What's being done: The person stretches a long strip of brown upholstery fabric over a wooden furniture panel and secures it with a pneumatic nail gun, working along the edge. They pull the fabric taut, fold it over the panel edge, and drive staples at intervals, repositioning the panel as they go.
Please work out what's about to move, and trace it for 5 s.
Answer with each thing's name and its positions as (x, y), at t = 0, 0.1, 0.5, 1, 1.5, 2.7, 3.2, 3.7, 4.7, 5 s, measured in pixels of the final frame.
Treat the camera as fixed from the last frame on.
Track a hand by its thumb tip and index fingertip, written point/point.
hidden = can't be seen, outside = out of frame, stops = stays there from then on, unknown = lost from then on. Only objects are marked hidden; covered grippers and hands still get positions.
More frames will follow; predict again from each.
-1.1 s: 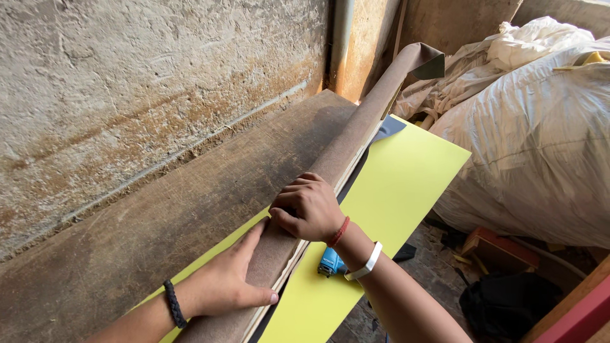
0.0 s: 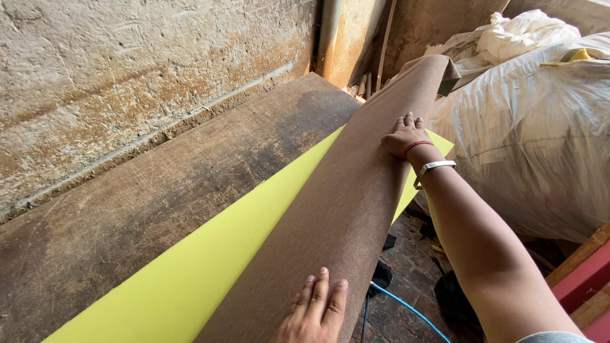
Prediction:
wooden panel covered in brown fabric: (324, 233) (323, 232) (284, 207) (251, 200) (275, 176) (165, 247) (166, 259) (245, 243) (249, 275) (252, 268)
left hand: (347, 319)/(341, 280) (346, 316)/(340, 278) (250, 294)/(250, 211) (165, 300)/(151, 242) (171, 273)/(156, 218) (34, 289)/(29, 280) (5, 300)/(67, 261) (205, 218)/(245, 233) (244, 266)/(257, 218) (264, 254)/(288, 206)
right hand: (384, 138)/(399, 116) (379, 146)/(382, 129) (289, 224)/(276, 189) (280, 176)/(257, 143) (298, 155)/(284, 121) (253, 179)/(259, 163) (218, 218)/(210, 220) (300, 216)/(286, 206) (310, 237)/(297, 229) (307, 234)/(293, 229)

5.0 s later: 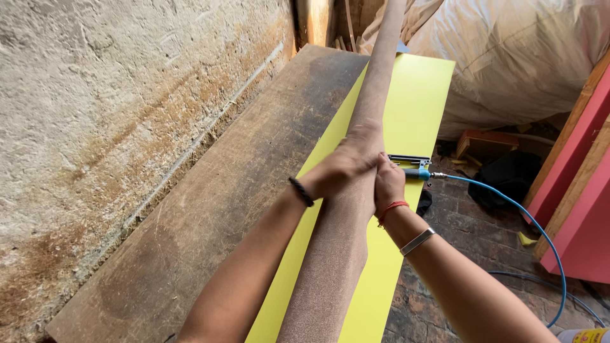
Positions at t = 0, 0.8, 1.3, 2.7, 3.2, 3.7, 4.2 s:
wooden panel covered in brown fabric: (355, 191) (343, 188) (335, 200) (299, 188) (300, 164) (320, 171) (318, 175)
blue pneumatic staple gun: (410, 168) (410, 168) (410, 168) (334, 187) (345, 172) (361, 154) (353, 176)
left hand: (382, 154)/(374, 123) (364, 148)/(385, 140) (358, 157)/(367, 133) (284, 198)/(296, 167) (300, 116)/(292, 101) (311, 139)/(319, 104) (313, 136)/(320, 103)
right hand: (383, 152)/(368, 156) (373, 164)/(358, 173) (366, 162)/(352, 164) (328, 207)/(322, 199) (338, 188)/(338, 183) (349, 166)/(345, 161) (340, 193)/(337, 187)

